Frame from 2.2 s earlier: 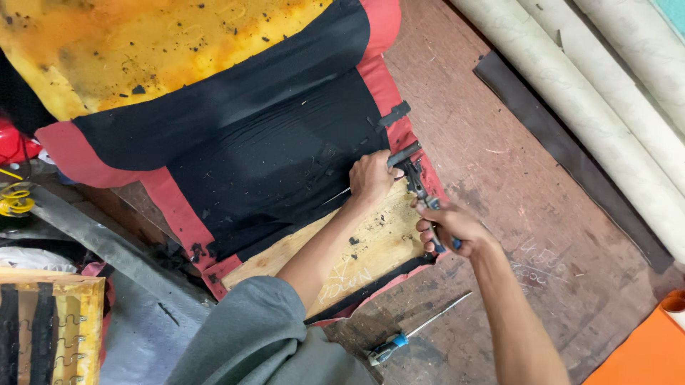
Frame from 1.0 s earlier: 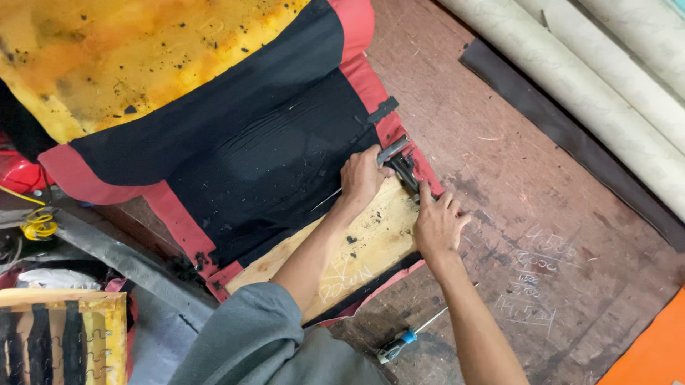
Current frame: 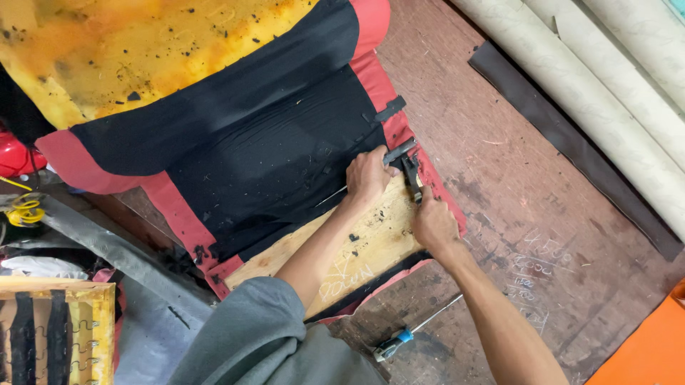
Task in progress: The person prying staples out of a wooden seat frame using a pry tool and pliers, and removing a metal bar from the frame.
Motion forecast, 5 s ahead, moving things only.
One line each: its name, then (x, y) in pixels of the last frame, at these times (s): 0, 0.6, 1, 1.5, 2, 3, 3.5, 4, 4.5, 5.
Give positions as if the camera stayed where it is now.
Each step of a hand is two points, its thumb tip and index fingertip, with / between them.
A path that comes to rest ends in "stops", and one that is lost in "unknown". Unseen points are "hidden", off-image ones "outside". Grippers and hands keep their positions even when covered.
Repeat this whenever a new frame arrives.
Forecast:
pry tool with dark handle: (389, 157) (387, 157) (394, 165) (396, 162) (390, 148) (398, 209) (427, 224) (459, 240) (462, 239) (464, 214)
blue-handled needle-nose pliers: (416, 190) (431, 207) (429, 206) (428, 210) (428, 211) (430, 214) (429, 204) (431, 194) (430, 193) (591, 333)
left hand: (396, 170)/(384, 163) (397, 172)/(384, 163) (397, 173)/(389, 166) (400, 174)/(394, 165) (397, 160)/(389, 157) (389, 204)/(393, 195) (434, 229)/(429, 218) (461, 242)/(469, 232) (465, 239)/(470, 231) (468, 211)/(471, 207)
right hand: (418, 207)/(425, 194) (418, 221)/(421, 204) (422, 222)/(436, 198) (419, 224)/(435, 199) (419, 225)/(436, 201) (421, 226)/(436, 204) (420, 232)/(428, 214) (419, 235)/(423, 224) (421, 231)/(427, 222) (553, 299)/(614, 302)

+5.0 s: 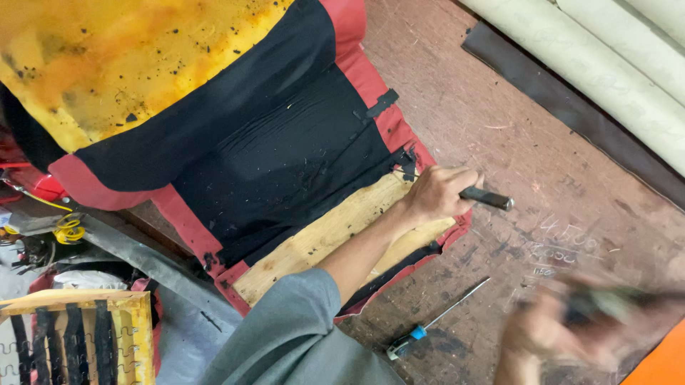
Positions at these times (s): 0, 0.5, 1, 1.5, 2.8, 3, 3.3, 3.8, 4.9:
pry tool with dark handle: (467, 192) (471, 207) (470, 184) (484, 194) (480, 196) (480, 197) (479, 208) (473, 218) (473, 175)
blue-handled needle-nose pliers: (594, 305) (598, 284) (559, 286) (512, 283) (495, 278) (495, 279) (613, 313) (579, 302) (461, 231)
left hand: (471, 188)/(472, 184) (466, 204)/(470, 199) (493, 200)/(472, 182) (499, 205)/(489, 188) (488, 199)/(488, 189) (491, 194)/(488, 187) (477, 208)/(483, 201) (473, 223)/(474, 212) (486, 191)/(470, 175)
right hand: (553, 271)/(617, 269) (535, 275)/(583, 258) (529, 295)/(580, 272) (491, 294)/(527, 267) (474, 291)/(509, 262) (475, 292)/(509, 260) (555, 287)/(644, 300) (525, 270)/(594, 275) (435, 224)/(476, 226)

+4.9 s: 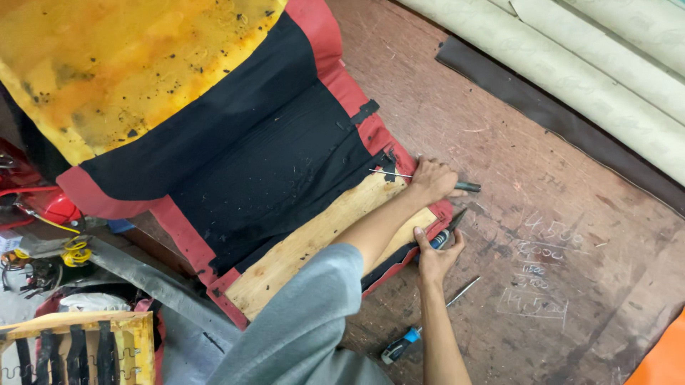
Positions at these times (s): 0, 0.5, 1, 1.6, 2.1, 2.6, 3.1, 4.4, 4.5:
pry tool with dark handle: (449, 183) (446, 172) (466, 151) (372, 116) (477, 285) (347, 160) (346, 160) (353, 160) (353, 160)
blue-handled needle-nose pliers: (443, 235) (443, 235) (448, 238) (442, 242) (452, 225) (394, 196) (399, 192) (393, 178) (389, 172)
left hand: (463, 197)/(448, 183) (461, 181)/(449, 170) (473, 160)/(464, 155) (388, 117)/(388, 127) (466, 267)/(475, 261) (363, 170)/(350, 162) (362, 170)/(352, 163) stops
right hand: (418, 230)/(457, 230) (420, 229)/(456, 228) (425, 233)/(462, 232) (415, 234)/(450, 231) (421, 235)/(447, 226) (387, 214)/(388, 190) (399, 206)/(399, 186) (406, 194)/(406, 188) (401, 185)/(403, 180)

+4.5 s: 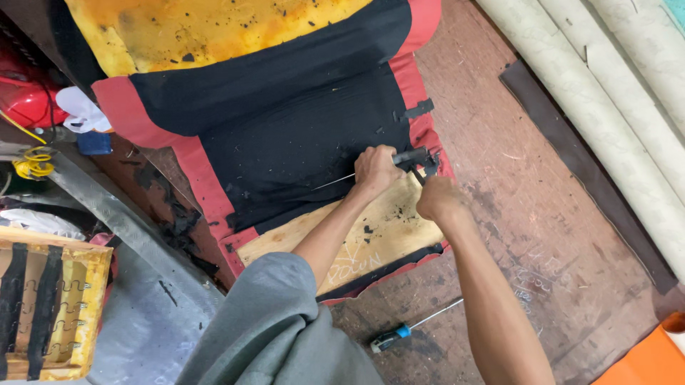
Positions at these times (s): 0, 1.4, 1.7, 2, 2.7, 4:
blue-handled needle-nose pliers: (424, 184) (431, 209) (434, 207) (432, 204) (427, 203) (441, 197)
right hand: (434, 202)/(433, 196) (423, 224)/(422, 209) (432, 223)/(426, 202) (430, 222)/(429, 212) (412, 210)/(408, 203) (455, 216)/(453, 196)

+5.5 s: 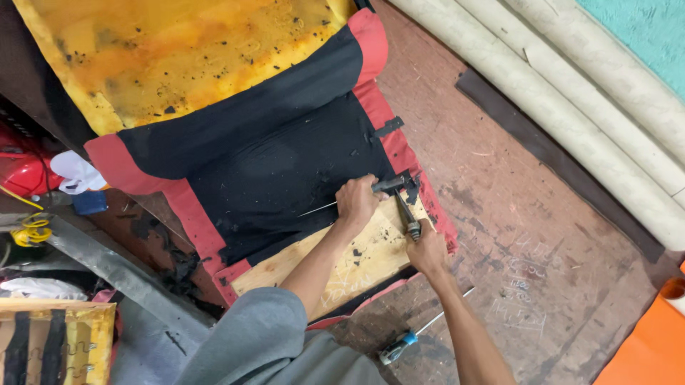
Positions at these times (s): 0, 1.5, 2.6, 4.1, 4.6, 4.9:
pry tool with dark handle: (376, 187) (368, 215) (424, 262) (445, 256) (444, 251) (443, 251)
blue-handled needle-nose pliers: (411, 224) (404, 339) (350, 303) (489, 360) (458, 335) (483, 360)
left hand: (385, 195)/(375, 184) (369, 218)/(368, 212) (432, 272)/(431, 261) (449, 257)/(454, 254) (446, 251)/(454, 250) (448, 250)/(452, 249)
right hand: (409, 232)/(415, 223) (389, 343)/(392, 336) (336, 299)/(356, 295) (465, 342)/(519, 377) (437, 326)/(488, 344) (454, 324)/(513, 348)

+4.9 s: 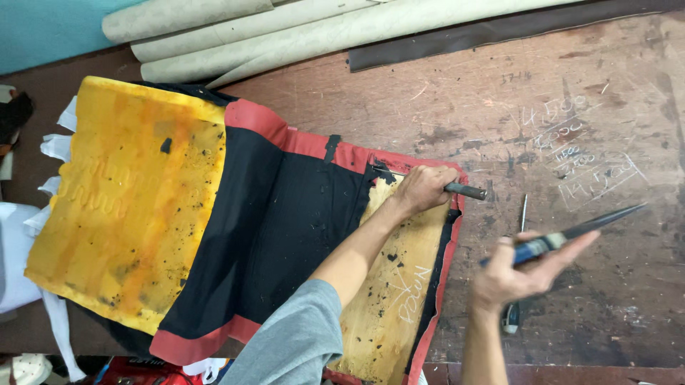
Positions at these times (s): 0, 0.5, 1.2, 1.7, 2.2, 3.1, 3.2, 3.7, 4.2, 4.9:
pry tool with dark handle: (447, 187) (447, 185) (438, 171) (431, 174) (431, 172) (404, 147) (431, 171) (445, 193) (442, 183) (440, 182)
blue-handled needle-nose pliers: (548, 243) (532, 241) (512, 224) (525, 211) (512, 210) (450, 218) (450, 218) (450, 218) (536, 226) (516, 212)
left hand: (451, 182)/(451, 178) (445, 182)/(445, 176) (449, 182)/(443, 156) (446, 189)/(435, 159) (444, 182)/(434, 159) (416, 157)/(413, 145) (447, 177)/(437, 173) (446, 202)/(445, 183) (443, 192)/(440, 176) (444, 192)/(437, 174)
right hand: (495, 236)/(562, 207) (487, 225)/(531, 208) (485, 218)/(525, 207) (498, 205)/(530, 192) (489, 209)/(526, 197) (422, 221)/(465, 205) (422, 223)/(464, 206) (421, 220)/(463, 204) (501, 227)/(566, 214) (492, 220)/(534, 197)

